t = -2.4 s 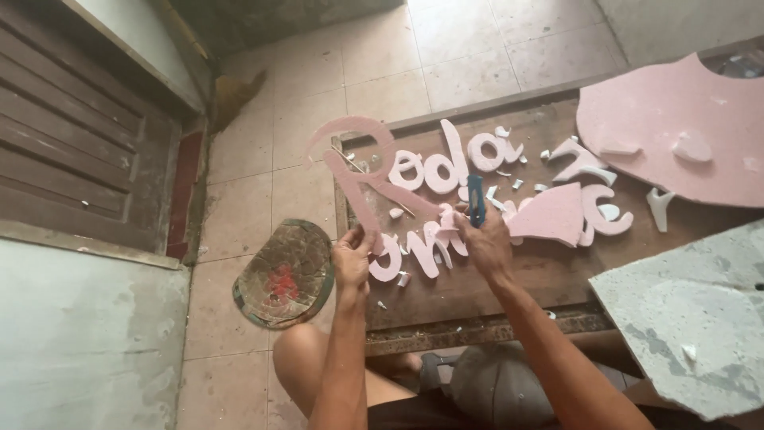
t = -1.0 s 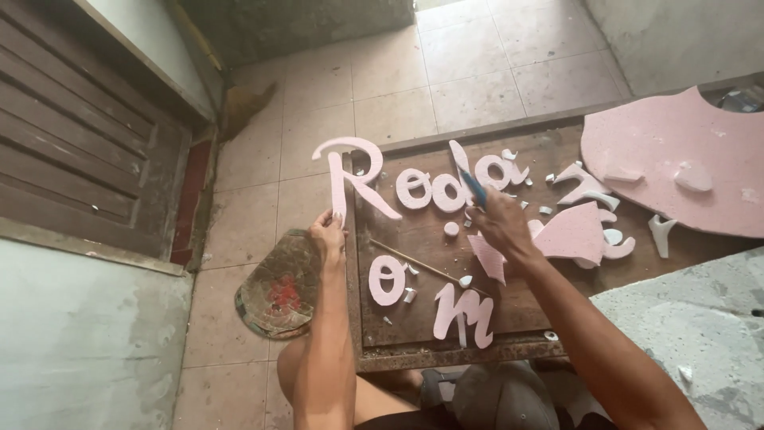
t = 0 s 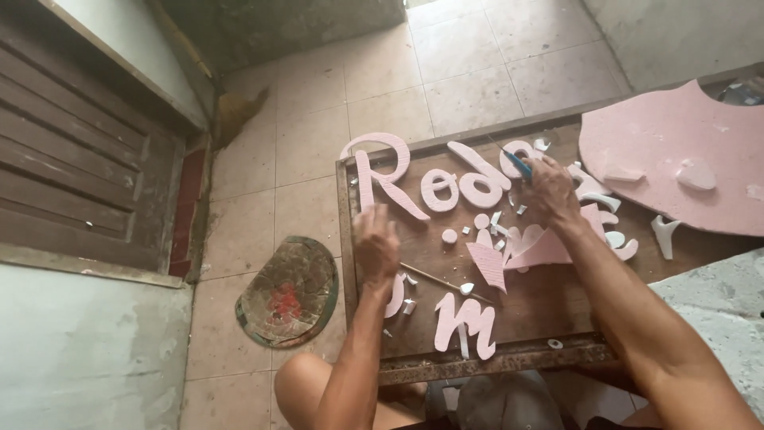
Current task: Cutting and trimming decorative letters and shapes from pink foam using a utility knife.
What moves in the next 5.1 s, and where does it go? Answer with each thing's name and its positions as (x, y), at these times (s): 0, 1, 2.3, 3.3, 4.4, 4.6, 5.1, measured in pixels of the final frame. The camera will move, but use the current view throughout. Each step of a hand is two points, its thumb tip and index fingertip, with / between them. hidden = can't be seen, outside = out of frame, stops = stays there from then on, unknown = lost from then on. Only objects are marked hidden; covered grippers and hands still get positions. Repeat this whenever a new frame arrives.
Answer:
blue utility knife: (521, 166) (515, 169) (543, 284) (563, 292) (532, 256) (536, 254) (614, 225)
pink foam letter a: (521, 158) (530, 163) (536, 179) stops
pink foam letter o: (393, 294) (393, 294) (391, 284) (384, 264) (416, 256) stops
pink foam letter m: (464, 324) (464, 324) (464, 324) (464, 324) (474, 312) (467, 299) (457, 287)
fin-shaped pink foam offcut: (552, 245) (552, 245) (552, 245) (552, 245) (607, 232) (616, 232) (712, 216)
small pink foam wedge: (487, 263) (487, 263) (487, 263) (531, 287) (597, 347) stops
left hand: (391, 223)/(386, 201) (488, 236)/(476, 215) (395, 283)/(368, 264) (379, 259)/(369, 247) (458, 319)/(440, 307) (452, 308)/(436, 300) (413, 271)/(390, 256)
right hand: (522, 186)/(524, 163) (514, 181)/(519, 174) (527, 304)/(533, 300) (555, 309)/(554, 316) (547, 259)/(530, 250) (559, 260)/(553, 252) (639, 242)/(634, 220)

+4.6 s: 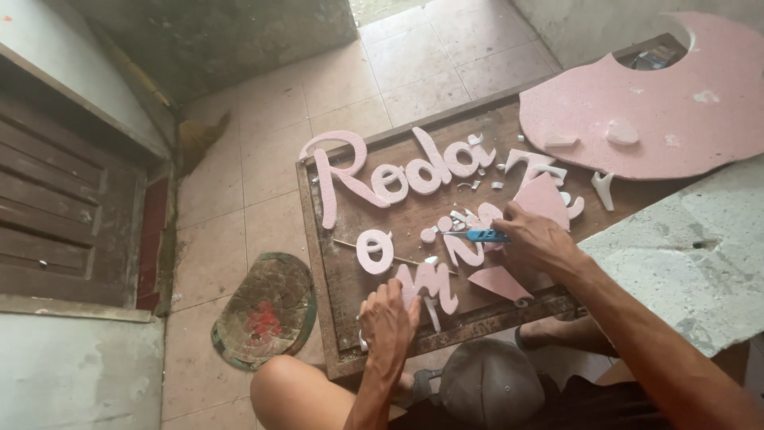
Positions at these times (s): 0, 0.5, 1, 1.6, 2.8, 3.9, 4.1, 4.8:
blue utility knife: (483, 235) (545, 199) (444, 276) (441, 290) (421, 241) (427, 242) (431, 254) (507, 241)
pink foam letter o: (375, 251) (369, 249) (361, 258) (350, 251) (356, 264) (351, 251) stops
pink foam letter m: (426, 285) (415, 276) (411, 279) (411, 278) (394, 236) stops
pink foam letter i: (461, 250) (461, 250) (461, 250) (461, 250) hidden hidden hidden (476, 261)
pink foam letter n: (488, 219) (488, 219) (488, 219) (488, 219) (488, 219) (488, 219) (488, 219) (502, 229)
fin-shaped pink foam offcut: (541, 201) (617, 177) stops
thin wooden stick: (398, 258) (398, 258) (398, 258) (398, 258) (398, 258) (398, 258) (398, 258) (394, 273)
left hand: (414, 297)/(397, 291) (372, 265)/(349, 253) (355, 269)/(343, 257) (343, 262)/(327, 251) (348, 275)/(343, 266) (341, 259)/(333, 254) (338, 255)/(329, 249) (451, 279)/(448, 270)
right hand: (503, 238)/(498, 231) (568, 211)/(562, 192) (452, 294)/(451, 277) (454, 309)/(454, 290) (425, 251)/(434, 248) (434, 260)/(432, 242) (445, 267)/(445, 259) (512, 260)/(511, 243)

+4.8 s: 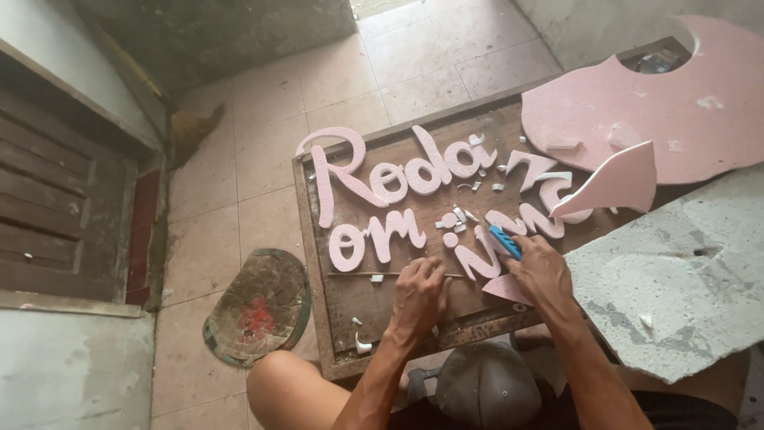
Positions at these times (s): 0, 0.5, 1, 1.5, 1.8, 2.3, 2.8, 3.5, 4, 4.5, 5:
blue utility knife: (505, 241) (495, 225) (519, 237) (573, 211) (515, 234) (505, 233) (510, 239) (485, 241) (494, 232) (534, 211) (524, 205)
pink foam letter i: (474, 262) (465, 232) (468, 234) (468, 234) (468, 234) (468, 234) (468, 234) (455, 241) (449, 236) stops
pink foam letter n: (503, 231) (502, 213) (504, 217) (504, 217) (504, 217) (504, 217) (504, 217) (492, 222) (480, 224) stops
pink foam letter i: (541, 221) (541, 221) (541, 221) (541, 221) (541, 221) (541, 221) (541, 221) (541, 221) (541, 221) (536, 213) (526, 207)
small pink foam dot: (450, 239) (450, 239) (450, 239) (450, 239) (450, 239) (450, 239) (435, 230) (427, 226) (424, 220) (421, 214) (421, 214)
small pink foam dot: (449, 220) (449, 220) (449, 220) (449, 220) (449, 220) (449, 220) hidden hidden (428, 202) (421, 200) (421, 200)
thin wooden stick: (392, 275) (401, 289) stops
left hand: (448, 279)/(445, 270) (431, 269)/(430, 272) (344, 248)/(345, 239) (315, 253)/(316, 248) (327, 248)/(328, 246) (404, 240)/(401, 226) (445, 216)/(449, 213) (423, 226)/(422, 215) (420, 211)/(418, 199) (341, 250)/(339, 243) (347, 258)/(346, 250)
right hand: (510, 261)/(510, 244) (491, 237)/(503, 227) (517, 252)/(520, 240) (560, 219)/(564, 231) (511, 255)/(515, 253) (497, 248)/(507, 248) (513, 256)/(515, 256) (489, 258)/(495, 255) (502, 252)/(501, 251) (544, 226)/(547, 216) (518, 217)/(541, 216)

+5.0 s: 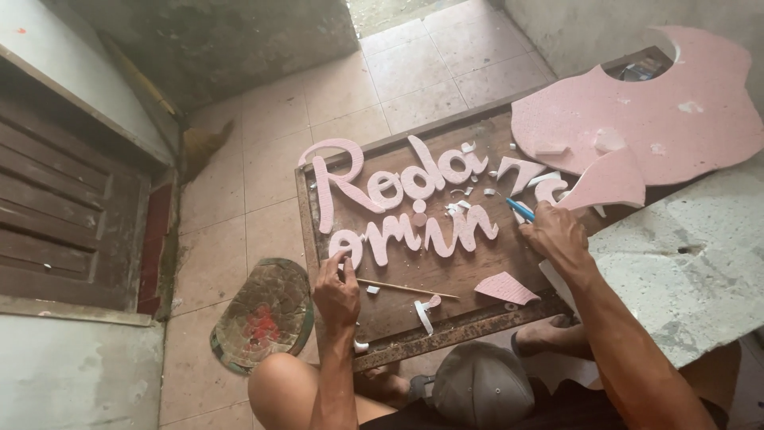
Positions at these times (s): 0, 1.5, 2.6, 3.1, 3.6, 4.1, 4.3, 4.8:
blue utility knife: (522, 211) (562, 252) (475, 228) (514, 220) (462, 220) (394, 211) (392, 212) (419, 202)
pink foam letter o: (345, 248) (343, 252) (327, 246) (414, 232) (412, 230) (395, 228) (387, 227) (369, 225)
pink foam letter m: (392, 236) (392, 236) (388, 240) (378, 246) (379, 235) (383, 239) (375, 238) (341, 239)
pink foam letter i: (439, 236) (439, 236) (421, 238) hidden hidden hidden hidden hidden
pink foam letter n: (475, 226) (475, 226) (453, 227) hidden hidden hidden hidden hidden
pink foam letter c: (547, 193) (547, 193) (547, 193) (537, 200) (487, 204) (420, 193) (419, 195) (368, 222)
left hand: (348, 261)/(348, 253) (445, 194)/(439, 187) (342, 258)/(317, 231) (383, 236)/(345, 229) (413, 233)/(353, 217) (400, 239)/(364, 220) (391, 242)/(351, 222) (312, 226)/(294, 213)
right hand: (515, 224)/(538, 223) (547, 263)/(551, 263) (472, 247)/(477, 235) (515, 238)/(523, 222) (464, 233)/(471, 228) (398, 227)/(406, 217) (394, 230)/(404, 220) (418, 221)/(411, 214)

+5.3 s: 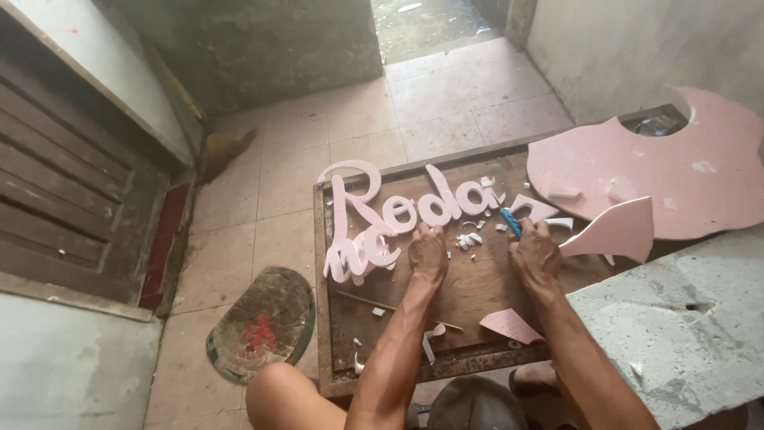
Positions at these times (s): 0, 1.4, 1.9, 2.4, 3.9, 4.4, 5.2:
blue utility knife: (512, 223) (642, 174) (695, 243) (741, 227) (711, 321) (639, 290) (575, 249)
large pink foam sheet: (647, 173) (647, 173) (667, 173) (699, 151) (499, 244) (470, 279) (435, 317)
small pink foam wedge: (509, 325) (509, 325) (530, 325) (550, 259) stops
thin wooden stick: (394, 309) (445, 284) (446, 279) (446, 279) hidden hidden hidden
left hand: (438, 242)/(438, 236) (518, 287)/(488, 254) (539, 345)/(512, 293) (548, 287)/(528, 247) (392, 260)/(393, 246) (351, 273)/(302, 257) (449, 263)/(425, 267)
right hand: (514, 237)/(517, 228) (627, 195)/(637, 184) (683, 235)/(684, 229) (726, 214)/(742, 204) (688, 311)/(684, 288) (618, 280)/(611, 264) (550, 258)/(562, 232)

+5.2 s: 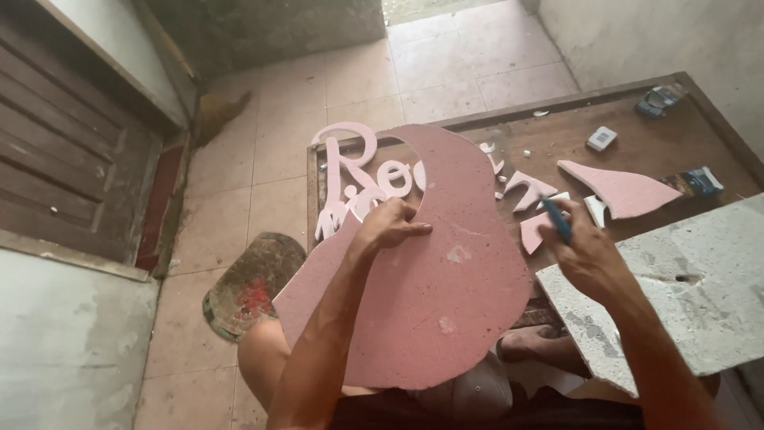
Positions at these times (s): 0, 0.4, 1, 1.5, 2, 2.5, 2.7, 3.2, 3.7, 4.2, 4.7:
blue utility knife: (557, 221) (448, 211) (445, 218) (442, 220) (453, 228) (430, 211) (438, 219) (436, 227) (439, 240) (426, 222) (426, 224)
large pink foam sheet: (418, 287) (405, 288) (405, 289) (405, 291) (404, 291) (395, 278) (391, 277) (390, 276) (387, 275) (378, 273) (379, 270)
left hand: (434, 234)/(411, 238) (428, 240)/(408, 241) (428, 240)/(410, 241) (431, 246)/(416, 240) (436, 243)/(425, 238) (421, 230)/(412, 225) (419, 228)/(410, 223) (416, 226)/(408, 221) (413, 225)/(400, 221) (409, 219)/(391, 218) (406, 216)/(388, 218)
right hand: (532, 229)/(546, 204) (465, 220)/(452, 203) (477, 228)/(449, 205) (469, 234)/(448, 214) (483, 243)/(459, 221) (461, 221)/(442, 211) (461, 231)/(448, 223) (450, 243)/(442, 230) (447, 259)/(448, 243) (435, 236)/(436, 230) (438, 238)/(435, 230)

